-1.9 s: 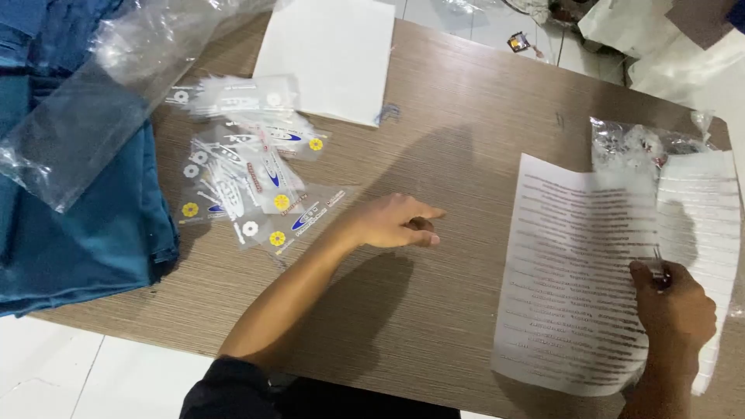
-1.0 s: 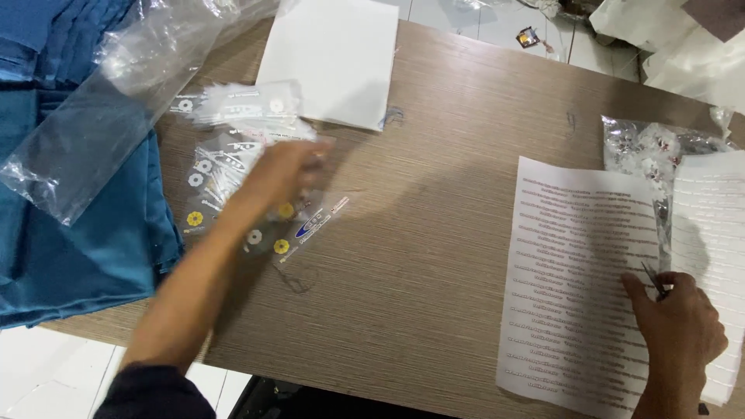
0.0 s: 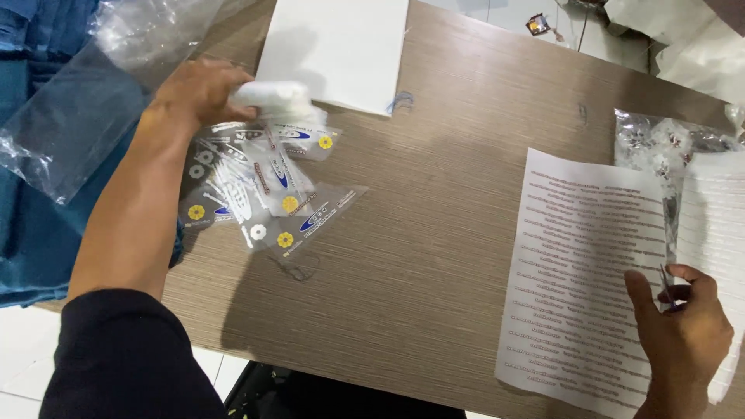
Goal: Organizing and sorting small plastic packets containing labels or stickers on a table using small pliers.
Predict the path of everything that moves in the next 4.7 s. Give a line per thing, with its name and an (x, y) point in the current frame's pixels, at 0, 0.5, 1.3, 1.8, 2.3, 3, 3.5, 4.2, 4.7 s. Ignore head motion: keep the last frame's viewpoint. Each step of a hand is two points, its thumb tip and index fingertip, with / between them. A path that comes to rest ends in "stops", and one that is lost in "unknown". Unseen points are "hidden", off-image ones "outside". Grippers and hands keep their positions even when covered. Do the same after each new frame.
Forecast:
small black thread snips: (669, 293) (618, 291) (548, 276) (598, 294) (477, 257) (451, 251) (437, 250) (455, 242) (467, 240)
transfer sheet with red text rows: (585, 279) (585, 279) (602, 277) (649, 290) (637, 294) stops
stack of clear white-printed labels: (263, 97) (338, 160) (420, 224) (427, 235) (418, 223) (414, 226) (413, 230) (404, 235) (414, 248)
left hand: (253, 117)/(253, 87) (327, 176)/(330, 134) (393, 252)/(400, 209) (405, 260)/(420, 213) (389, 235)/(407, 216) (394, 240)/(406, 202) (396, 245)/(404, 215) (393, 249)/(405, 222) (408, 246)/(420, 212)
right hand: (631, 274)/(670, 274) (575, 269)/(605, 255) (526, 265)/(556, 237) (572, 268)/(608, 252) (449, 260)/(465, 214) (441, 256)/(443, 210) (439, 261)/(432, 218) (423, 247)/(435, 238) (453, 234)/(453, 229)

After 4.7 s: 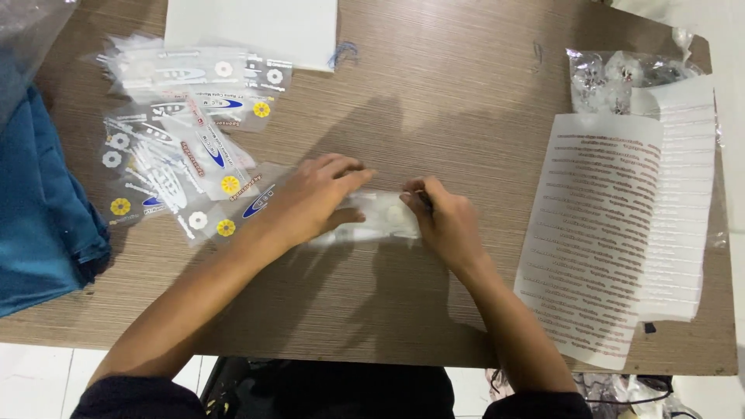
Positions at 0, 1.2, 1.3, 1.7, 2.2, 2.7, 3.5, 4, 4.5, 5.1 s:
small black thread snips: (425, 201) (466, 182) (473, 182) (477, 185) (519, 178) (490, 188) (487, 194) (460, 204) (451, 203) (453, 201)
stack of clear white-printed labels: (368, 218) (392, 223) stops
clear label with white logo: hidden (391, 188) (392, 188) (394, 188) (445, 138) (433, 154) (426, 192) (412, 209) (414, 214) (412, 218)
left hand: (364, 216)/(373, 178) (388, 192)/(392, 177) (381, 176)/(387, 174) (387, 194)/(383, 172) (376, 169)/(373, 148) (421, 177)/(421, 154) (431, 188)/(434, 177) (434, 175)/(439, 177) (437, 176)/(443, 178) (439, 179)/(445, 182)
right hand: (410, 197)/(410, 192) (443, 173)/(441, 178) (444, 174)/(443, 175) (433, 184)/(446, 166) (494, 164)/(496, 166) (460, 180)/(466, 178) (451, 188)/(446, 188) (466, 185)/(447, 210) (457, 184)/(441, 213) (457, 183)/(447, 217)

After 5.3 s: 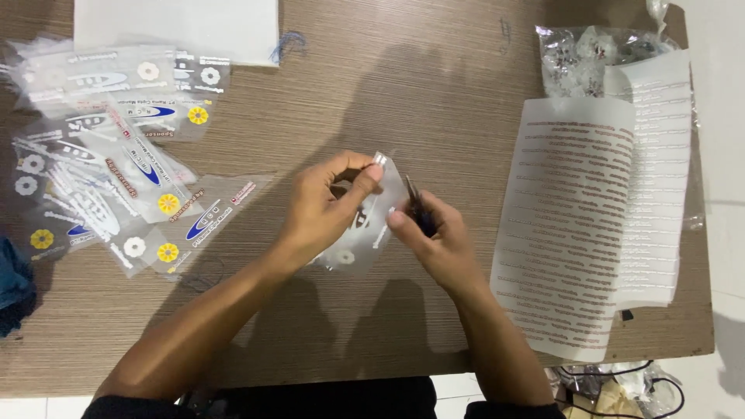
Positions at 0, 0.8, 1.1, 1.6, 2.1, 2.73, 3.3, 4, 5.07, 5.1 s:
small black thread snips: (419, 209) (450, 198) (463, 194) (466, 198) (450, 205) (425, 198) (426, 205) (423, 207) (414, 205) (414, 205)
clear label with white logo: (359, 221) (358, 172) (363, 178) (358, 208) (362, 227) (370, 199) (368, 201) (370, 211) stops
left hand: (381, 170)/(384, 173) (395, 188)/(388, 182) (400, 203)/(396, 189) (286, 141)/(348, 112) (397, 235)/(395, 230) (406, 195)/(398, 188) (403, 197)/(399, 186) (401, 207)/(399, 202) (400, 200)/(396, 210) (399, 200)/(394, 211)
right hand: (386, 213)/(395, 226) (411, 191)/(413, 194) (426, 186)/(427, 189) (425, 191)/(427, 200) (410, 200)/(411, 209) (430, 192)/(422, 229) (429, 196)/(422, 230) (425, 197)/(423, 234) (418, 202)/(417, 237) (417, 202)/(417, 237)

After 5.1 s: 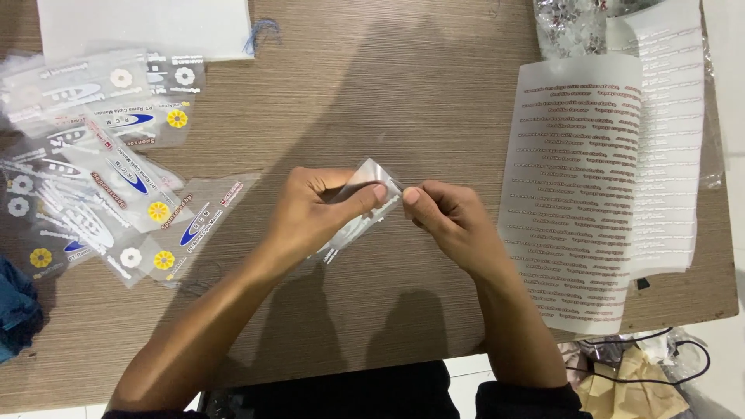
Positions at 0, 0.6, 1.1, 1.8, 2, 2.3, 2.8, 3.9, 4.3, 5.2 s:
small black thread snips: (403, 192) hidden hidden hidden hidden (431, 181) (501, 157) (502, 155) (492, 148) (430, 173)
stack of clear white-printed labels: (313, 251) (313, 251) (313, 251) (313, 251) (313, 251) (313, 251) (313, 251) (313, 251) (313, 251) (346, 216)
clear label with white logo: (360, 203) (366, 205) (368, 207) (369, 214) (371, 215) (373, 219) (407, 197) (405, 197) (390, 143) (357, 116)
clear label with white logo: (368, 191) (368, 191) (368, 191) (368, 191) (368, 191) (368, 191) (368, 191) (368, 191) (368, 191) (353, 195)
left hand: (384, 189)/(380, 201) (394, 196)/(395, 197) (400, 205)/(401, 194) (404, 213)/(405, 197) (405, 208)/(405, 195) (401, 211)/(404, 203) (389, 214)/(393, 227) (326, 152)/(394, 227) (361, 153)/(363, 140) (345, 220)/(337, 194)
right hand: (406, 189)/(408, 225) (406, 189)/(409, 227) (403, 191)/(407, 227) (403, 189)/(407, 226) (410, 181)/(410, 221) (413, 193)/(408, 203) (462, 156)/(461, 170) (464, 156)/(462, 162) (459, 148)/(457, 148) (408, 172)/(413, 175)

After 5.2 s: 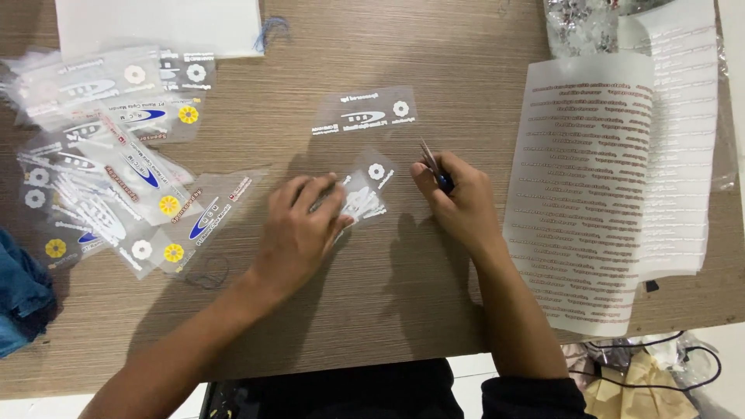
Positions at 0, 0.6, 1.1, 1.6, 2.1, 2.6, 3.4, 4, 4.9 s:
small black thread snips: (436, 170) (404, 195) (430, 197) (440, 183) (414, 171) (395, 187) (392, 191) (389, 195) (382, 202)
stack of clear white-printed labels: (352, 209) (350, 213) (317, 242) stops
clear label with white logo: (359, 189) (354, 193) (360, 189) (354, 213) (334, 209) (341, 217) (342, 223) (345, 230) (350, 240)
left hand: (351, 216)/(343, 190) (362, 221)/(344, 168) (374, 194)/(375, 171) (385, 193)/(384, 182) (365, 179)/(364, 168) (372, 193)/(374, 186) (375, 205)/(377, 198) (378, 204)/(382, 197) (384, 218)/(388, 208)
right hand: (414, 169)/(419, 172) (388, 198)/(385, 167) (393, 186)/(410, 148) (392, 177)/(394, 179) (422, 162)/(418, 189) (401, 183)/(401, 208) (399, 189)/(398, 213) (396, 194)/(398, 217) (388, 201)/(392, 221)

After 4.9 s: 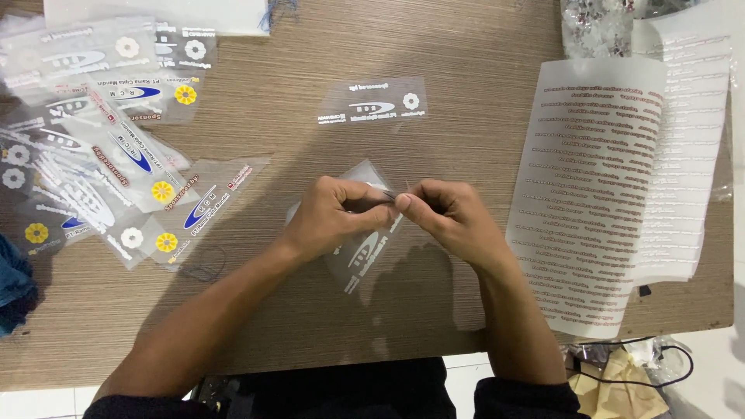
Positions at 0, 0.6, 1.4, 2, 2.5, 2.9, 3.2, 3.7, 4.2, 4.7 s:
small black thread snips: (392, 198) (388, 199) (446, 177) (443, 188) (481, 161) (444, 188) (420, 193) (399, 181) (398, 184) (422, 189)
clear label with white logo: (365, 240) (371, 249) (376, 233) (379, 188) (382, 162) (370, 217) (363, 223) stops
left hand: (393, 215)/(397, 204) (397, 221)/(395, 217) (394, 205)/(394, 190) (364, 161)/(358, 143) (345, 155)/(324, 126) (388, 207)/(391, 187) (382, 187)/(386, 185) (382, 190)/(389, 189) (383, 192)/(389, 191) (383, 188)/(388, 185)
right hand: (398, 198)/(400, 218) (394, 201)/(398, 222) (415, 182)/(444, 128) (407, 198)/(404, 196) (437, 163)/(444, 159) (396, 199)/(403, 188) (422, 172)/(408, 203) (406, 180)/(405, 216) (407, 182)/(408, 219) (402, 196)/(406, 208)

